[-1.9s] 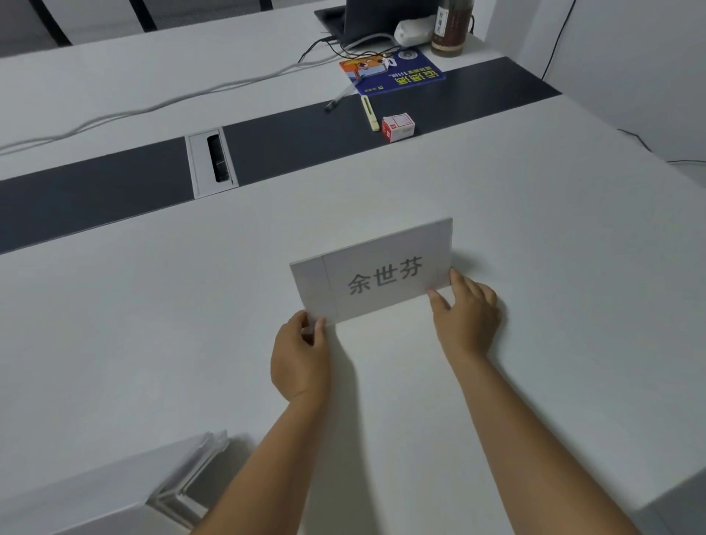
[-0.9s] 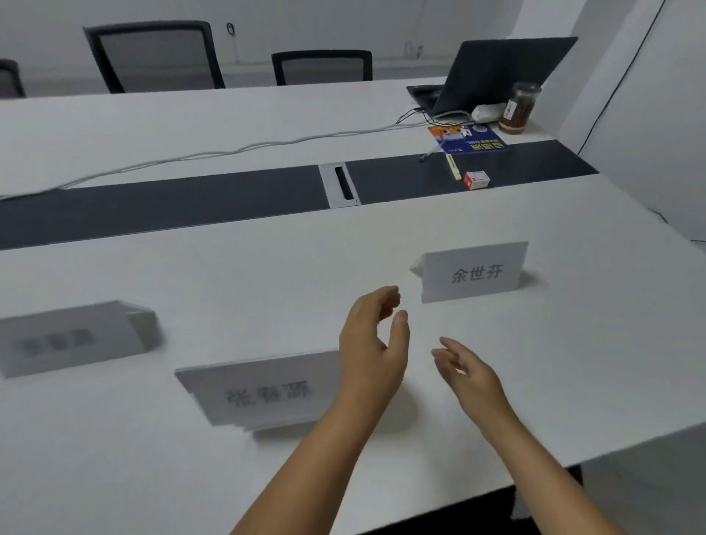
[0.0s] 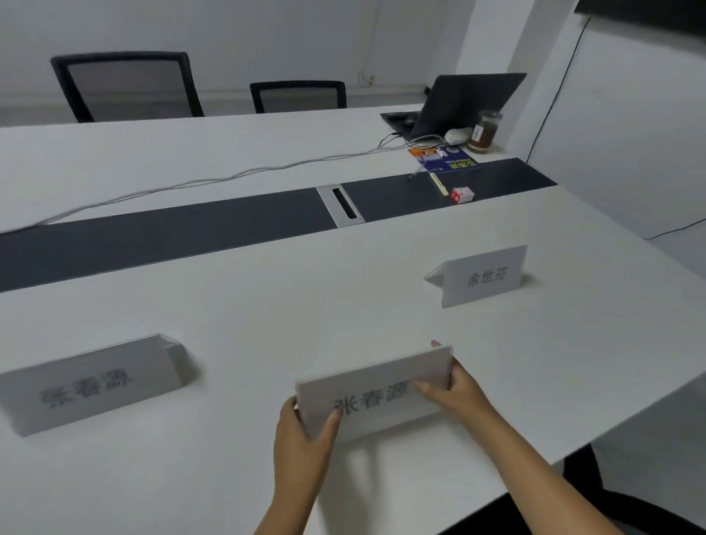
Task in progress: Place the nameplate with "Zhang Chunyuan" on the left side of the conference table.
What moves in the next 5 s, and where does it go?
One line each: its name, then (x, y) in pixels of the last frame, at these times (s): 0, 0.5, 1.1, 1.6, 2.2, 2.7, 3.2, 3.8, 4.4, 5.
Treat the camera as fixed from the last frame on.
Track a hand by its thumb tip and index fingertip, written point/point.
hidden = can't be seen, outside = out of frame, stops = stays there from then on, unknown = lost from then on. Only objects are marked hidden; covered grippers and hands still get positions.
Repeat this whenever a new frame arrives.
Zhang Chunyuan (张春源) nameplate: (375, 395) (482, 418) outside outside outside outside (663, 219) (580, 217) (588, 245) (606, 220)
left hand: (339, 409)/(315, 393) (464, 427)/(449, 385) outside outside outside outside outside/(687, 187) (634, 186)/(628, 198) (653, 210)/(649, 240) (661, 187)/(668, 190)
right hand: (412, 382)/(422, 343) (599, 447)/(646, 400) outside outside outside outside outside/(701, 176) (610, 169)/(587, 160) (607, 201)/(577, 196) (614, 173)/(605, 170)

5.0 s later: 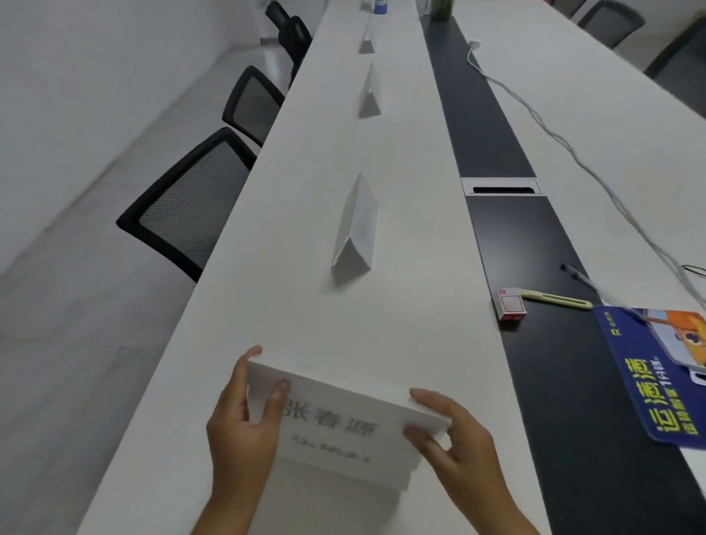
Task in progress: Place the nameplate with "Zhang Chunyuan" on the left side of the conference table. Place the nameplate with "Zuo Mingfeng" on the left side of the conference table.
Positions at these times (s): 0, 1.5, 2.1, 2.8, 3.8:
Zhang Chunyuan (张春源) nameplate: (340, 414) (530, 371) (528, 369) (535, 364) (535, 364)
Zuo Mingfeng (左铉封) nameplate: (336, 459) (336, 459) (336, 459) (336, 459) (377, 468)
left hand: (292, 382)/(275, 345) (501, 354)/(474, 327) (500, 356)/(472, 328) (392, 397)/(382, 368) (329, 468)/(331, 416)
right hand: (402, 432)/(410, 396) (595, 361)/(603, 337) (593, 361)/(602, 335) (545, 416)/(557, 386) (447, 509)/(478, 473)

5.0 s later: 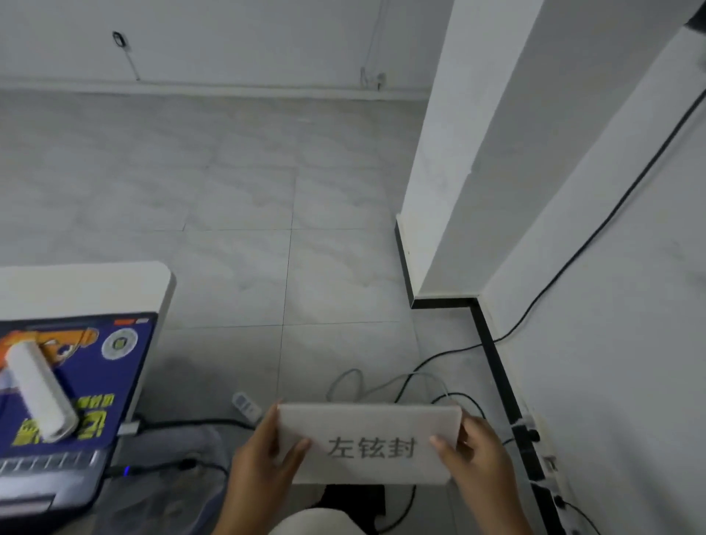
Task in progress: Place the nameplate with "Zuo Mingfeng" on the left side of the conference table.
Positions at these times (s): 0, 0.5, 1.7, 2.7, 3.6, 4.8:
Zuo Mingfeng (左铉封) nameplate: (370, 445) (351, 263) (119, 142) outside outside outside
left hand: (311, 441)/(286, 398) (314, 259)/(287, 253) (92, 166)/(64, 158) outside outside outside
right hand: (431, 437)/(440, 406) (386, 250)/(387, 236) (140, 127)/(113, 104) outside outside outside

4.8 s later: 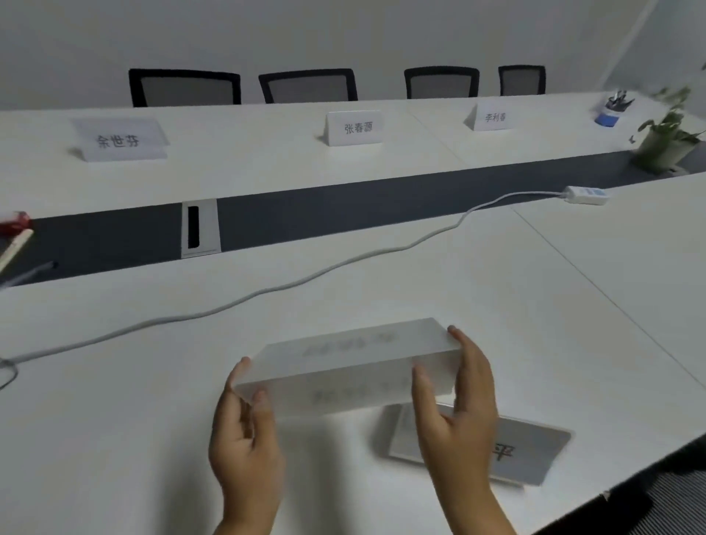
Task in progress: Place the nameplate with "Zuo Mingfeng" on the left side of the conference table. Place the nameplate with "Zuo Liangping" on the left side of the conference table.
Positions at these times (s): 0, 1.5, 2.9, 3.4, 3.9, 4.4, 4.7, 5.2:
Zuo Mingfeng (左铉封) nameplate: (349, 366) (203, 374) (200, 365) (186, 355) stops
Zuo Liangping (左亮平) nameplate: (494, 447) (494, 447) (494, 447) (494, 447) (451, 432) (414, 425) (468, 332) (470, 315)
left hand: (260, 391)/(252, 354) (147, 403)/(106, 384) (150, 391)/(106, 373) (316, 434)/(296, 409) (405, 424)/(402, 399) (379, 437)/(369, 411) (431, 337)/(430, 310) (441, 294)/(434, 283)
right hand: (412, 365)/(429, 324) (229, 361)/(251, 325) (232, 352)/(254, 318) (435, 393)/(426, 367) (535, 430)/(540, 394) (492, 394)/(488, 364) (563, 301)/(551, 277) (504, 292)/(519, 271)

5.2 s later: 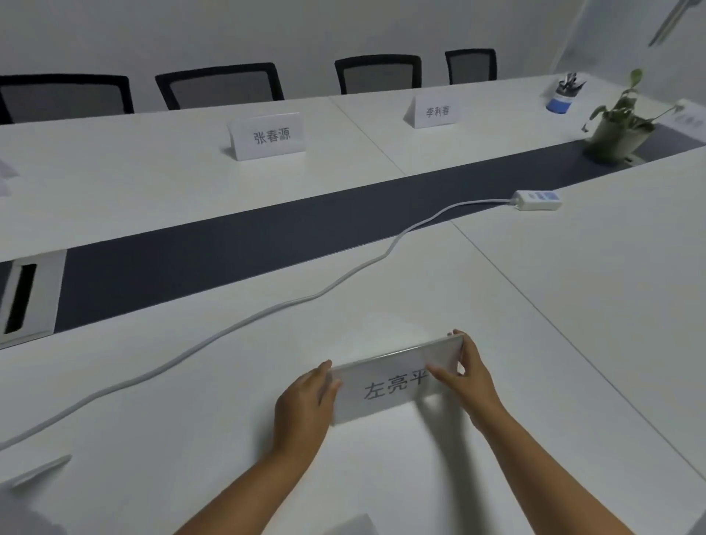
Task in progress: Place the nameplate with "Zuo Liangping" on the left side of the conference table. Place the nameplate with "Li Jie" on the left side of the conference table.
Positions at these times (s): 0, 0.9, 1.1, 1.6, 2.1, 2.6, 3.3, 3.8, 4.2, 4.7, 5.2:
Zuo Liangping (左亮平) nameplate: (394, 381) (389, 360) (388, 358) (389, 357) (397, 335) stops
Li Jie (李杰) nameplate: (353, 527) (353, 527) (353, 527) (353, 527) (353, 527) outside outside hidden hidden outside outside
left hand: (335, 382)/(330, 362) (337, 382)/(326, 350) (338, 380)/(328, 349) (338, 386)/(313, 344) outside outside outside unknown
right hand: (422, 366)/(444, 329) (413, 344)/(434, 331) (414, 344)/(437, 329) (420, 356)/(452, 335) outside/(378, 505) outside/(380, 525) unknown

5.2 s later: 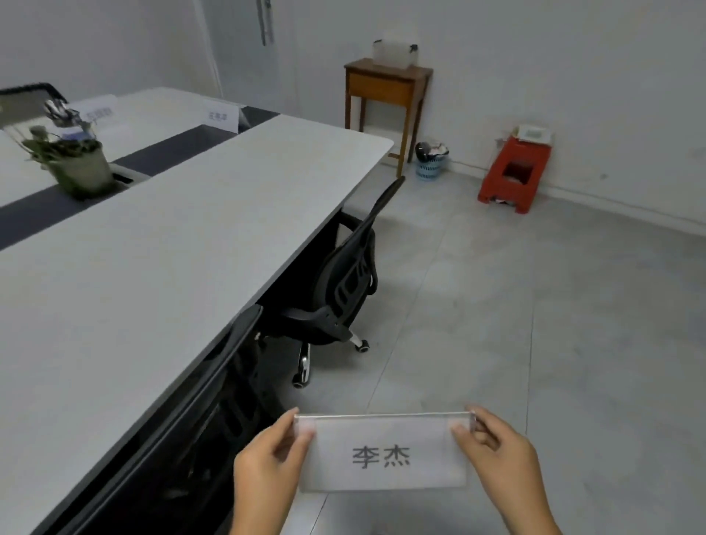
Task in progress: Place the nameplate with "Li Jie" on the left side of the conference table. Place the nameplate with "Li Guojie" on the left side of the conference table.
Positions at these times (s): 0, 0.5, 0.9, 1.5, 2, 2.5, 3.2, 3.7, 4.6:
Li Jie (李杰) nameplate: (382, 452) (317, 244) (254, 221) (229, 184) (46, 299) (10, 321) (0, 311) outside (25, 251)
left hand: (308, 433)/(302, 408) (260, 235)/(252, 219) (209, 220)/(197, 211) (209, 201)/(180, 198) outside outside outside outside (224, 232)/(199, 222)
right hand: (452, 426)/(459, 403) (357, 199)/(354, 190) (278, 192)/(280, 185) (243, 164)/(236, 150) (87, 256)/(82, 248) (47, 287)/(50, 268) (64, 283)/(74, 292) (59, 281)/(75, 292) (262, 200)/(267, 184)

